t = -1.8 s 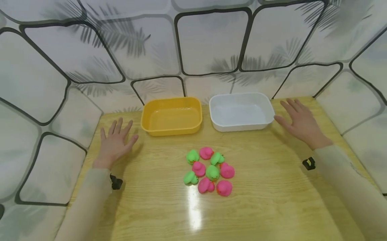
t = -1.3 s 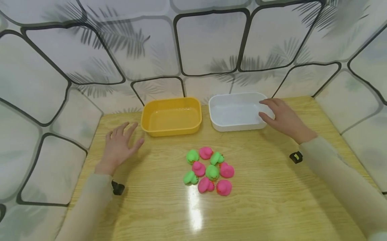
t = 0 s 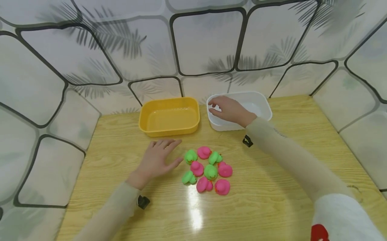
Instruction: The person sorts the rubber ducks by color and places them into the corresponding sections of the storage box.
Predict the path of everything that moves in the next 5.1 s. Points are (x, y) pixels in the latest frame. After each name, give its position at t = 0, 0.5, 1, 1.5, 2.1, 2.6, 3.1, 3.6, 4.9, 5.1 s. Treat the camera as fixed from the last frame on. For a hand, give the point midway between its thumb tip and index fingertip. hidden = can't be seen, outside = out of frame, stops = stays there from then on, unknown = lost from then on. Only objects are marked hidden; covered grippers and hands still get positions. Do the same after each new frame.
pink rubber duck: (204, 153) (204, 153) (204, 153) (206, 152) (198, 138) (177, 118) (161, 114) (171, 113) stops
left hand: (182, 150) (196, 151) (208, 152) (210, 151) (200, 137) (179, 117) (163, 112) (163, 116) (196, 165) (196, 167)
right hand: (210, 108) (198, 112) stops

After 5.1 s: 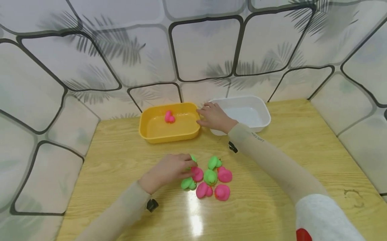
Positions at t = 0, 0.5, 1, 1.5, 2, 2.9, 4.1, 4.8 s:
pink rubber duck: (197, 175) (197, 175) (198, 174) (193, 162) (177, 140) (153, 119) (159, 128) (159, 128)
left hand: (195, 172) (197, 174) (198, 172) (192, 160) (175, 139) (152, 118) (176, 152) (204, 186)

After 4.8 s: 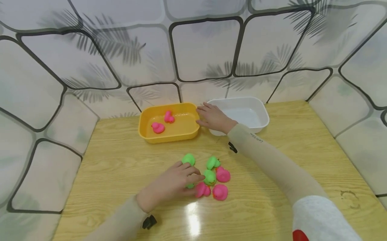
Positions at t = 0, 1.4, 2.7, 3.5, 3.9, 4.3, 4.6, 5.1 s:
pink rubber duck: (203, 190) (203, 192) (185, 156) (169, 123) (182, 123) stops
left hand: (202, 186) (204, 192) (184, 157) (171, 124) (169, 125) (176, 136) (187, 149) (206, 170)

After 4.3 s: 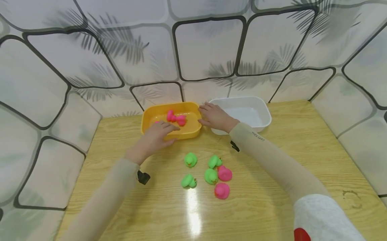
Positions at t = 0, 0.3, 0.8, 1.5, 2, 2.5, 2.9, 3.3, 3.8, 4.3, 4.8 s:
pink rubber duck: (222, 191) (222, 191) (222, 191) (222, 191) (222, 191) (225, 193) (226, 191) (218, 179) (201, 155) (181, 130) (178, 130)
left hand: (178, 135) (189, 148) (208, 169) (222, 191) (224, 193) (224, 193) (225, 190) (217, 178) (200, 154) (180, 130) (176, 125)

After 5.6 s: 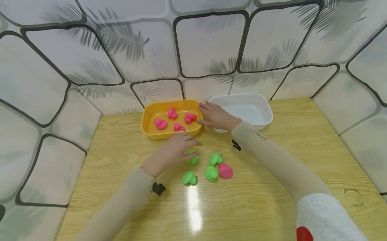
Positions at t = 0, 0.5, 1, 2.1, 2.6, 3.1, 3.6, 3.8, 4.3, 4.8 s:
pink rubber duck: (226, 171) (226, 171) (226, 171) (229, 177) (224, 171) (209, 153) (187, 134) (180, 127) (171, 118) (172, 121)
left hand: (200, 149) (217, 168) (227, 171) (230, 175) (225, 170) (209, 152) (187, 132) (181, 127) (170, 118) (172, 121)

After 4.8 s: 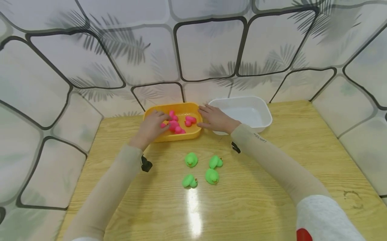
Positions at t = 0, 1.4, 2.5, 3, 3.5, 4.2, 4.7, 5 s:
green rubber duck: (191, 160) (191, 160) (201, 159) (214, 146) (228, 126) (233, 112) (233, 122) (233, 122)
left hand: (172, 123) (195, 123) (211, 118) stops
right hand: (198, 117) (192, 162) (200, 159) (214, 146) (229, 126) (233, 111) (233, 121) (229, 135)

